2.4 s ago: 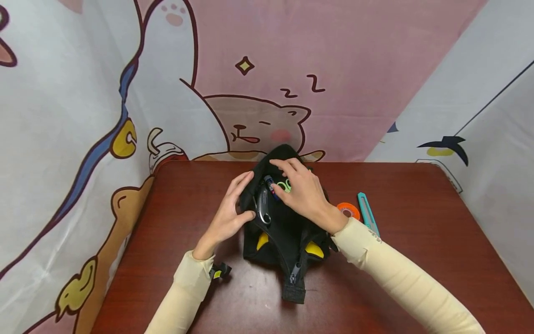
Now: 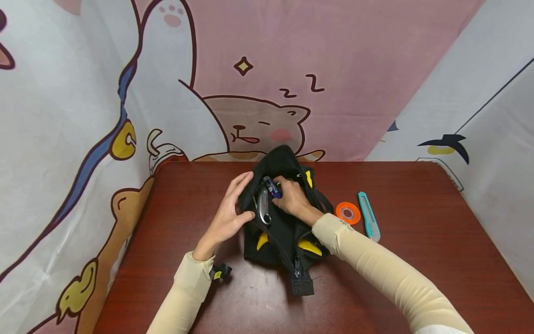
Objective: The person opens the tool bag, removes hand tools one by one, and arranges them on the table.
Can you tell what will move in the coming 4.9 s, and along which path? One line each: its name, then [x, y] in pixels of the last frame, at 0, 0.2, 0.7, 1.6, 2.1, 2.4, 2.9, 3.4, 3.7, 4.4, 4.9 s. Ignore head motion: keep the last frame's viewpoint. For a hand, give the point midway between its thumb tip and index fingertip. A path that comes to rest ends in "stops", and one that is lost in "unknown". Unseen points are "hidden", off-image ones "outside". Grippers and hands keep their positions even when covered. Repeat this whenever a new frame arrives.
blue glue stick with white end: [272, 187] [272, 188] [274, 189] [280, 189] [282, 188] [287, 184] [310, 179] [339, 182] [352, 190] [381, 203] [387, 209]
right hand: [279, 190] [280, 191] [283, 192] [287, 193] [289, 193] [296, 190] [318, 185] [347, 187] [360, 195] [390, 209] [396, 215]

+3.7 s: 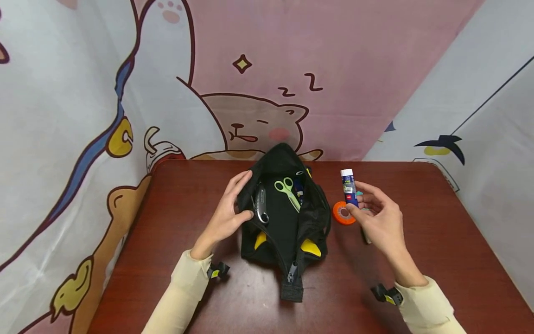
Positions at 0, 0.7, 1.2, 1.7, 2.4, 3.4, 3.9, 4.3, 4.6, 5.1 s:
blue glue stick with white end: [350, 189] [378, 202] [384, 209] [381, 213] [378, 214] stops
right hand: [357, 195] [387, 208] [393, 214] [390, 218] [388, 221] [394, 211] [383, 189] [358, 177] [341, 168] [307, 161]

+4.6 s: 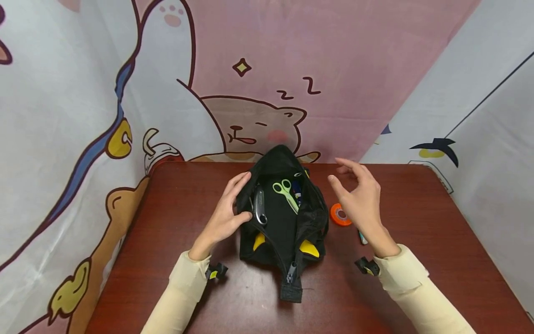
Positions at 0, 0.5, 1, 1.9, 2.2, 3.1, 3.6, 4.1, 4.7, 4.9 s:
dark blue glue stick with yellow-marked label: [297, 191] [297, 191] hidden hidden hidden hidden hidden hidden [289, 196] [288, 198]
right hand: [339, 169] [306, 161] [282, 167] [278, 185] [281, 186] [287, 190] [288, 190] [288, 192] stops

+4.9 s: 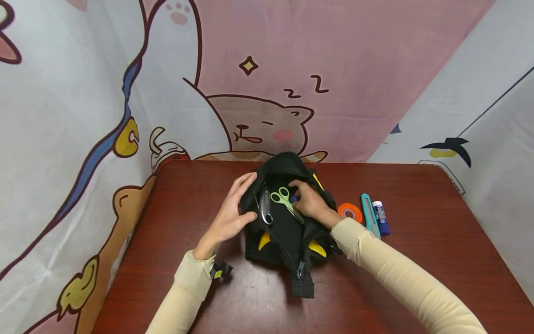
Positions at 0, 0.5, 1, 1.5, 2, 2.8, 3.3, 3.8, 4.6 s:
dark blue glue stick with yellow-marked label: [295, 198] [293, 199] [290, 199] [287, 196] [297, 197] [341, 190] [382, 187] [407, 197] [396, 215]
right hand: [297, 194] [294, 197] [290, 196] [288, 192] [296, 184] [347, 172] [391, 167] [417, 178] [404, 198]

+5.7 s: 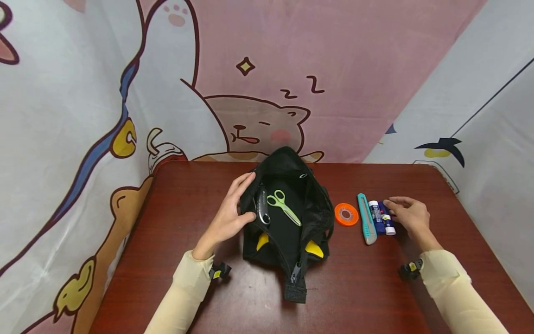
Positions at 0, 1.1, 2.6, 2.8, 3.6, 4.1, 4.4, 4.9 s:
right hand: [396, 201] [398, 177] [293, 171] [289, 173] [283, 193] [285, 200] stops

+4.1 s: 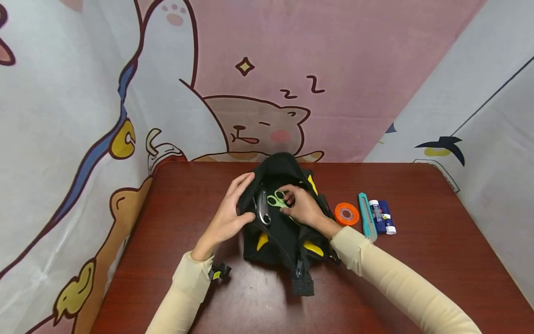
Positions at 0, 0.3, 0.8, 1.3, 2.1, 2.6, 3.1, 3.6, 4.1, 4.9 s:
light green scissors: [282, 204] [282, 204] [282, 204] [283, 203] [281, 198] [282, 192] [302, 181] [337, 171] [378, 170] [409, 191]
right hand: [285, 200] [286, 203] [287, 203] [289, 204] [285, 200] [287, 194] [306, 180] [343, 170] [385, 167] [418, 189]

